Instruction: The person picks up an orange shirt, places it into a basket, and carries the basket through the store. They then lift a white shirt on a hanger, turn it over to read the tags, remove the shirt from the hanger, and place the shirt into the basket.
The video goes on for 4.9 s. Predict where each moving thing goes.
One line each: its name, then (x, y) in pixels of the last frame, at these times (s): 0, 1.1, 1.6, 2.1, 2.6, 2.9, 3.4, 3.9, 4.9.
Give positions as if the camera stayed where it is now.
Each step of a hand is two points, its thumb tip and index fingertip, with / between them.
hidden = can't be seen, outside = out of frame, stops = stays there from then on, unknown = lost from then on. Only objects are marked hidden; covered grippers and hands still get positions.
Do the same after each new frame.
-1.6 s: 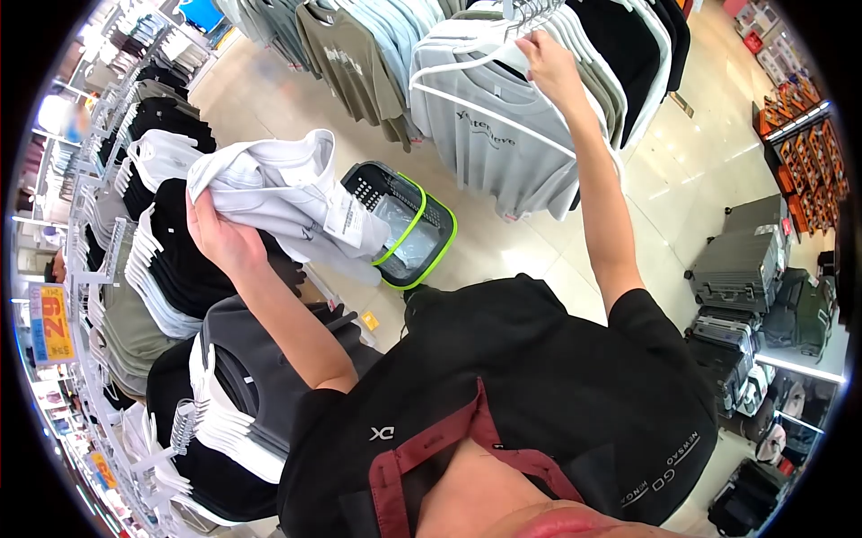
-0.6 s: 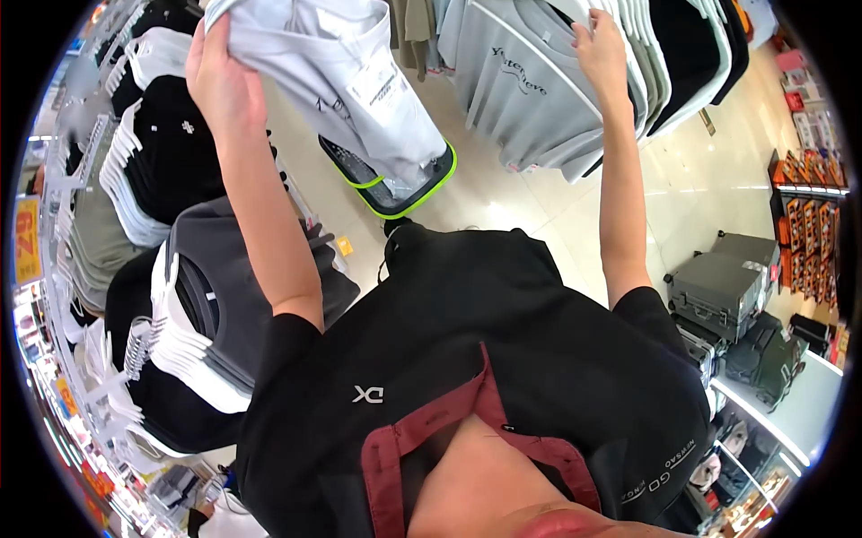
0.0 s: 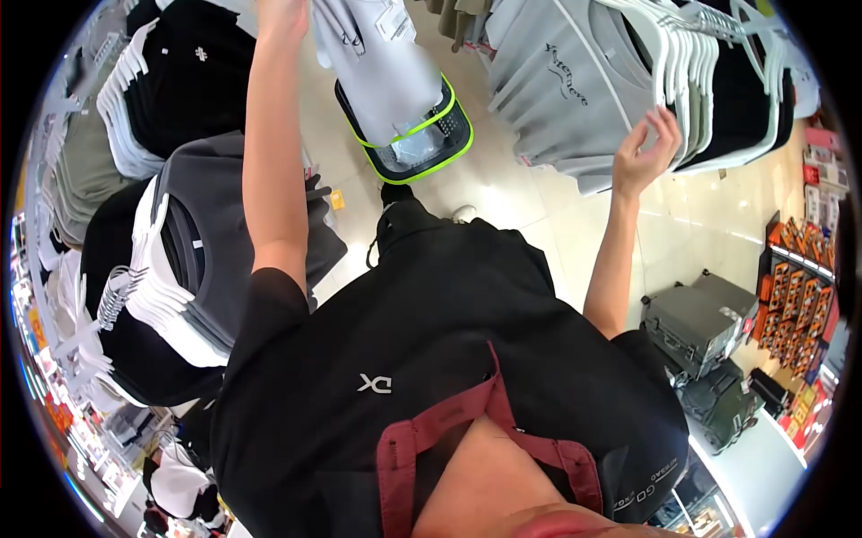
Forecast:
light grey T-shirt: (377, 54) (392, 97) stops
black shopping basket with green trim: (408, 132) (408, 132) (395, 103) (392, 86) (387, 79) (384, 66) (377, 54) (368, 37) (368, 37)
left hand: outside (322, 172)/(324, 173) (321, 120)/(323, 120) (306, 148)/(311, 151) (317, 92)/(320, 95) (327, 52)/(329, 55) (302, 29)/(305, 32) (292, 8)/(294, 12) (292, 23)/(295, 27)
right hand: (642, 121)/(648, 111) (463, 160)/(464, 164) (348, 90)/(352, 90) (405, 105)/(408, 107) (426, 79)/(428, 84) (444, 58)/(443, 62) (419, 64)/(419, 70) outside outside

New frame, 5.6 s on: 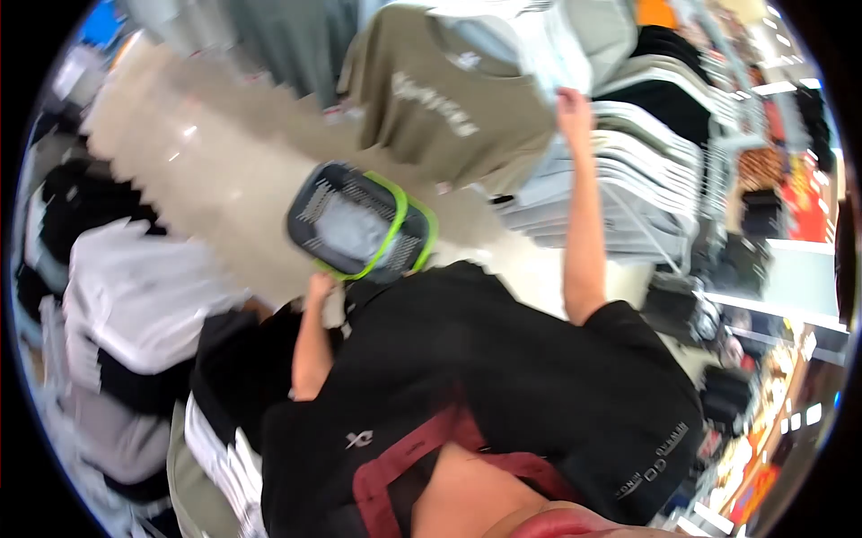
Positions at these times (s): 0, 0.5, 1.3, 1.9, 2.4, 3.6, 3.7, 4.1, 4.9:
white T-shirt with small black lettering: hidden hidden hidden hidden hidden (592, 100) (602, 105) (638, 121) (714, 168)
white plastic hanger: hidden hidden hidden hidden hidden (593, 32) (608, 34) (684, 73) (797, 184)
left hand: (330, 277)/(332, 277) (364, 295)/(364, 294) (390, 269)/(391, 268) (372, 317)/(373, 316) (376, 303)/(377, 302) (387, 303)/(387, 302) (386, 307)/(385, 305) (381, 302)/(382, 304) (400, 264)/(403, 265)
right hand: (559, 97)/(558, 91) (563, 104)/(565, 92) (564, 133)/(566, 120) (594, 93)/(597, 82) (584, 88)/(585, 75) (601, 66)/(604, 63) (623, 72)/(627, 69) (689, 128)/(691, 126) (809, 212)/(811, 214)

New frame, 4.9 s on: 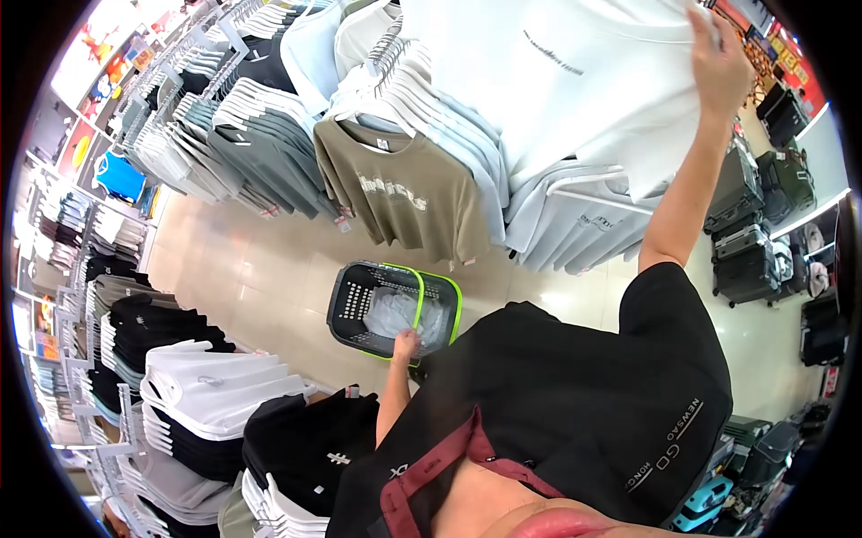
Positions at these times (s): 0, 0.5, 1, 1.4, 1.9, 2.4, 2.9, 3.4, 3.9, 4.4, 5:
white T-shirt with small black lettering: (566, 87) (617, 79) (482, 132) (411, 225) (422, 244) (410, 233) (398, 262) (401, 287) (411, 260) (439, 231) (455, 228)
white plastic hanger: (660, 7) hidden hidden hidden hidden (394, 143) (399, 261) (411, 284) (415, 212) (429, 166) (481, 166)
left hand: (414, 333)/(418, 333) (413, 288)/(414, 288) (430, 195)/(434, 179) (499, 320)/(509, 302) (472, 321)/(475, 304) (403, 256)/(398, 234) (403, 256)/(406, 241) (382, 276)/(380, 263) (424, 278)/(426, 267) (411, 266)/(399, 245) (408, 260)/(405, 236)

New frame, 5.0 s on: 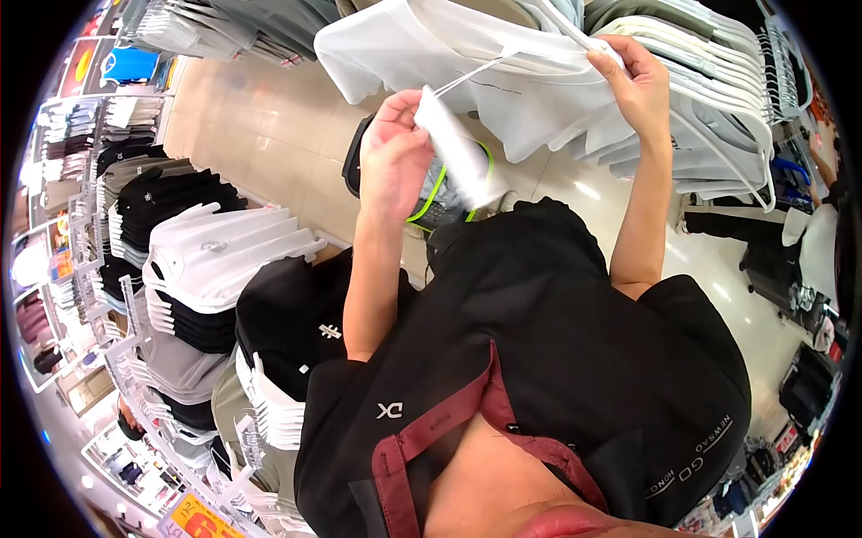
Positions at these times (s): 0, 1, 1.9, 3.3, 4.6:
white T-shirt with small black lettering: (498, 91) (495, 99) (511, 96) (501, 100) (322, 132)
white plastic hanger: (552, 19) hidden hidden (488, 27) hidden
left hand: (420, 126)/(422, 92) (435, 120)/(495, 98) (434, 112)/(477, 95) (383, 76)/(355, 51) (67, 308)/(82, 309)
right hand: (590, 54)/(594, 46) (596, 50)/(597, 45) (603, 57)/(608, 55) (595, 65)/(591, 49) (482, 138)/(468, 128)

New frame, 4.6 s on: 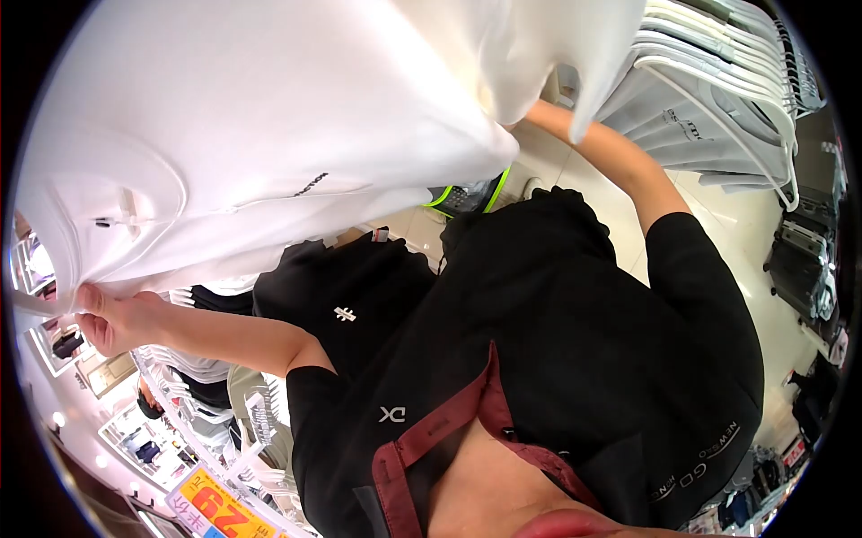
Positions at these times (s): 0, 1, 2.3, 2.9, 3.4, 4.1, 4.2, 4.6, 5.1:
white T-shirt with small black lettering: (323, 121) (332, 107) (394, 108) (427, 140) (417, 121) (404, 136) (398, 133) (385, 142) (323, 127)
white plastic hanger: (34, 289) (113, 85) (367, 23) (430, 77) (411, 78) (436, 101) (397, 129) (346, 83) (381, 181)
left hand: (82, 290)/(97, 292) (144, 140)/(142, 146) (287, 120)/(276, 116) (407, 109)/(371, 77) (287, 112)/(277, 87) (275, 120)/(280, 111) (266, 124)/(269, 114) (318, 108)/(329, 98) (229, 140)/(236, 125)
right hand: (495, 123)/(482, 113) (477, 126)/(454, 106) (499, 109)/(480, 93) (454, 82)/(455, 72) (477, 82)/(477, 67) (500, 109)/(490, 97) (505, 104)/(496, 94) (477, 81)/(457, 81) (444, 132)/(446, 133)

